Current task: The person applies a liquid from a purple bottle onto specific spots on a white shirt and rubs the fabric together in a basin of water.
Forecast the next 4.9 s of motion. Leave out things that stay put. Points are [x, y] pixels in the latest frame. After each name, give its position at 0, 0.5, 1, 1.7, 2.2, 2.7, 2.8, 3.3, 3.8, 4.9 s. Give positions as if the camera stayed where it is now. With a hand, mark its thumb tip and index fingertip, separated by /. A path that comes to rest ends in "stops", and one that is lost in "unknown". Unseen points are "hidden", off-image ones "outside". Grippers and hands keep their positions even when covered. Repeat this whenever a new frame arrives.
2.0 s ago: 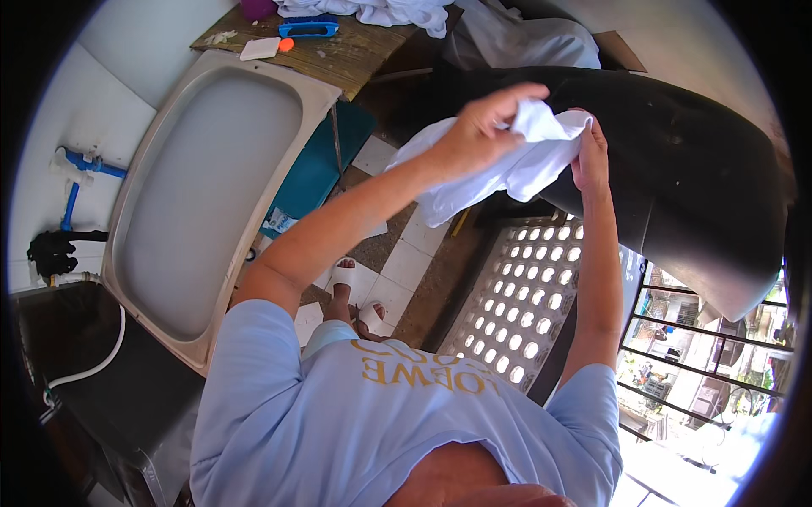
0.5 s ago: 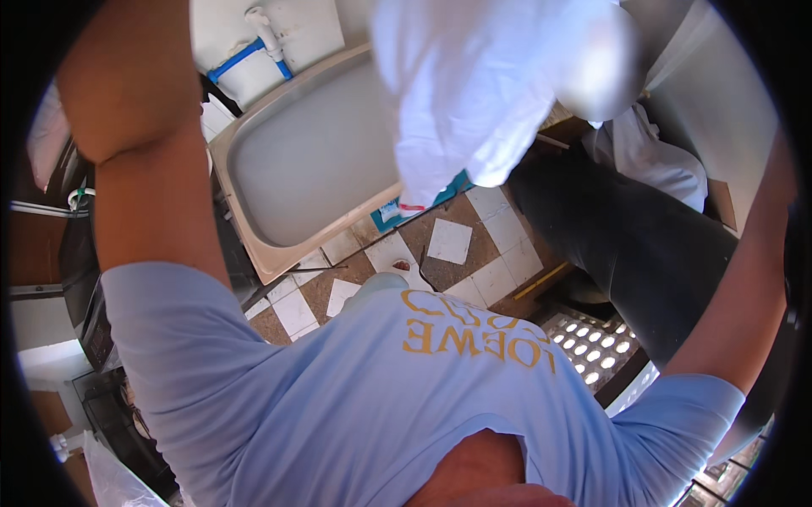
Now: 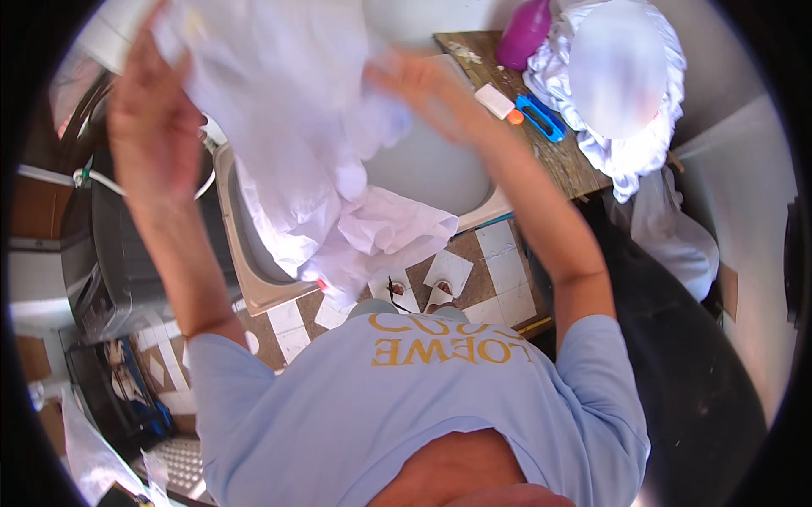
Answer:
white shirt with red tag: [304, 146] [310, 200] [300, 168] [302, 176] [283, 182] [273, 198] [273, 202] [281, 210] [262, 199] [260, 183]
left hand: [187, 53]/[173, 7] [283, 185]/[263, 163] [278, 187]/[272, 174] [264, 173]/[261, 159] [272, 175]/[248, 153] [236, 202]/[223, 168] [223, 196]/[228, 163] [236, 190]/[248, 173] [221, 185]/[226, 174] [220, 163]/[220, 158]
right hand: [363, 78]/[350, 80] [323, 206]/[314, 177] [324, 203]/[308, 190] [361, 134]/[359, 129] [495, 47]/[547, 38] [497, 41]/[542, 40] [457, 57]/[478, 43] [249, 156]/[247, 158] [253, 134]/[241, 124] [256, 117]/[251, 109]

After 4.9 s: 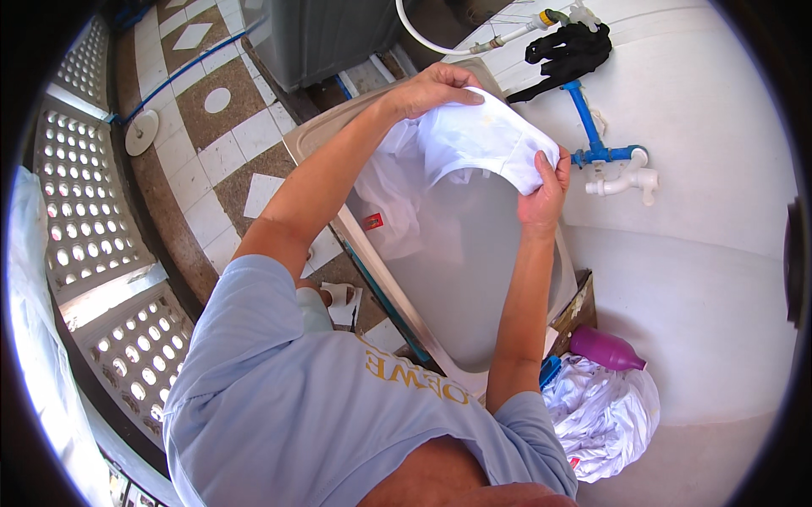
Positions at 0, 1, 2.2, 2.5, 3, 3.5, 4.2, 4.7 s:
white shirt with red tag: [457, 155] [464, 158] [471, 161] [472, 162] [452, 144] [450, 137] [455, 142] [478, 167]
left hand: [479, 101]/[484, 100] [485, 109]/[481, 112] [483, 102]/[487, 108] [477, 109]/[485, 109] [472, 96]/[477, 93] [466, 84]/[482, 94] [478, 91]/[491, 96] [460, 87]/[472, 94]
right hand: [539, 154]/[545, 143] [572, 162]/[573, 149] [558, 180]/[563, 171] [555, 181]/[561, 172] [416, 192]/[413, 167] [387, 180]/[385, 149] [393, 191]/[393, 160] [536, 195]/[535, 177]

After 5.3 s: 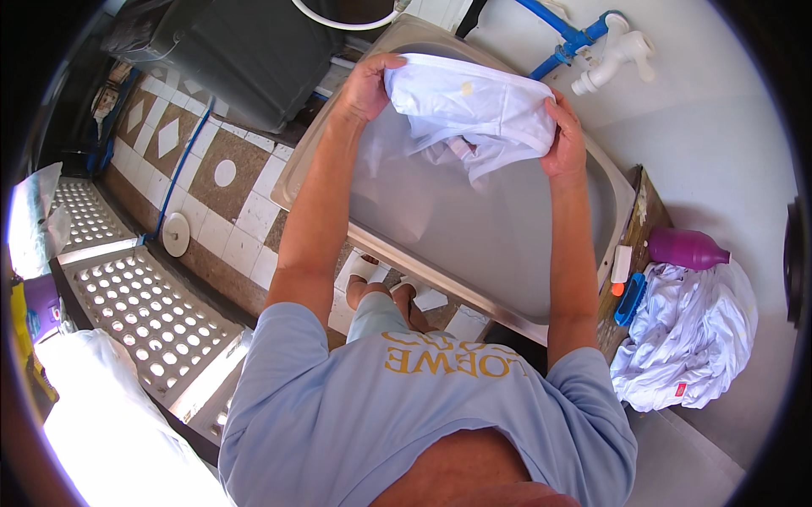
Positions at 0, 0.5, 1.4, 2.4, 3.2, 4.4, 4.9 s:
white shirt with red tag: [463, 120] [472, 124] [469, 134] [450, 126] [446, 128] [424, 115] [442, 123]
purple bottle: [686, 248] [686, 248] [686, 248] [692, 237] [656, 200] [508, 167] [562, 176]
left hand: [398, 59]/[413, 58] [428, 79]/[431, 81] [452, 110]/[460, 104] [430, 130]/[438, 108] [414, 101]/[434, 103] [444, 97]/[461, 107] [421, 80]/[425, 78]
right hand: [549, 100]/[539, 87] [556, 107]/[548, 91] [509, 124]/[504, 119] [677, 228]/[698, 264] [632, 202]/[673, 195] [509, 195]/[517, 132] [534, 186]/[590, 163]

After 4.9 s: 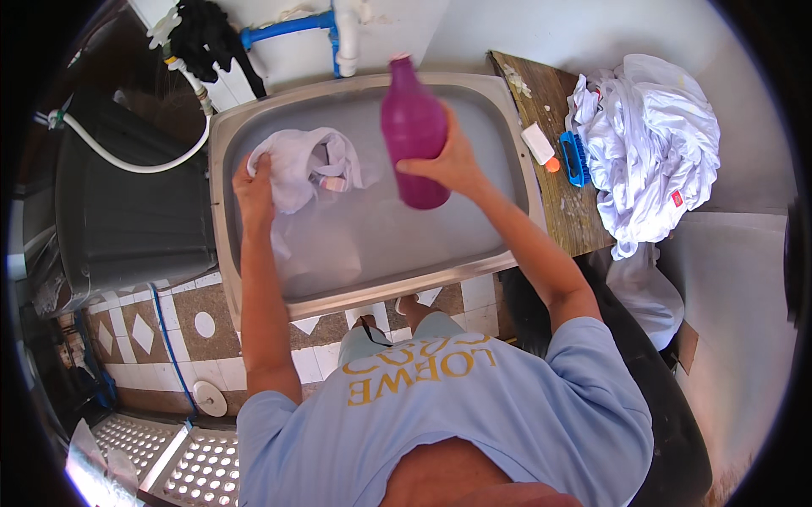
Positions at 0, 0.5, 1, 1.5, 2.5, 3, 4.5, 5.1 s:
white shirt with red tag: [307, 171] [317, 165] [294, 174] [284, 173] [279, 190] stops
purple bottle: [415, 136] [571, 58] stops
left hand: [265, 156]/[267, 151] [302, 183]/[290, 158] [338, 198]/[344, 187] [301, 209]/[306, 206] [319, 257]/[317, 244] [253, 207]/[253, 188] [239, 202]/[233, 186] [351, 185]/[358, 179]
right hand: [402, 163]/[433, 99] [551, 56]/[592, 54] [546, 81]/[580, 75] [406, 172]/[404, 151] [349, 197]/[343, 180] [354, 181]/[349, 169] [365, 180]/[358, 167] [380, 172]/[377, 172]

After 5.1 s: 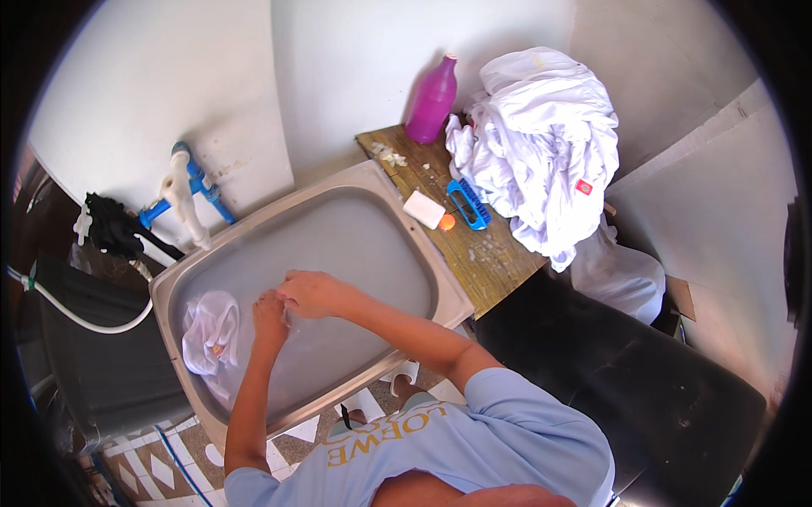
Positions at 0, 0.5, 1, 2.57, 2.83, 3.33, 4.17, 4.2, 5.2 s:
white shirt with red-yellow logo: [543, 84] [543, 84] [561, 93] [577, 414] [519, 432] [524, 434] [480, 446] [481, 448] [507, 441]
left hand: [282, 311]/[286, 304] [290, 304]/[294, 306] [309, 295]/[307, 293] [518, 427]/[530, 389] [491, 396]/[502, 362] [540, 376]/[568, 354] [483, 383]/[478, 374] [485, 384]/[479, 374] [550, 417]/[554, 410]
right hand: [293, 299]/[292, 300] [552, 92]/[540, 73] [635, 77]/[632, 70] [679, 406]/[685, 394] [611, 443]/[614, 430] [586, 460]/[592, 450] [558, 466]/[553, 463] [559, 467]/[553, 465] [508, 483]/[515, 482]

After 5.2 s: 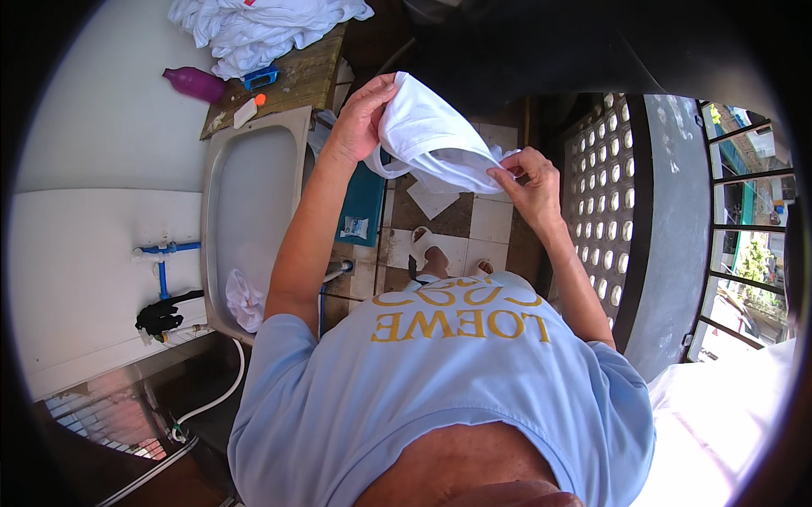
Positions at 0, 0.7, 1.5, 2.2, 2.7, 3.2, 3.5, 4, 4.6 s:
white shirt with red-yellow logo: [434, 142] [390, 153] [383, 151] [403, 134] [416, 113] [421, 108] [429, 112] [435, 120] [414, 129]
left hand: [392, 85]/[404, 78] [362, 99]/[381, 97] [275, 100]/[269, 110] [301, 127]/[293, 131] [313, 107]/[316, 97] [339, 69]/[338, 65] [342, 68]/[340, 64] [430, 78]/[434, 55] [383, 81]/[396, 80]
right hand: [492, 174]/[502, 168] [406, 97]/[380, 87] [462, 130]/[454, 125] [477, 73]/[483, 67] [510, 27]/[503, 21] [504, 14]/[500, 9] [508, 14]/[503, 9] [444, 26]/[447, 33] [470, 61]/[458, 61]

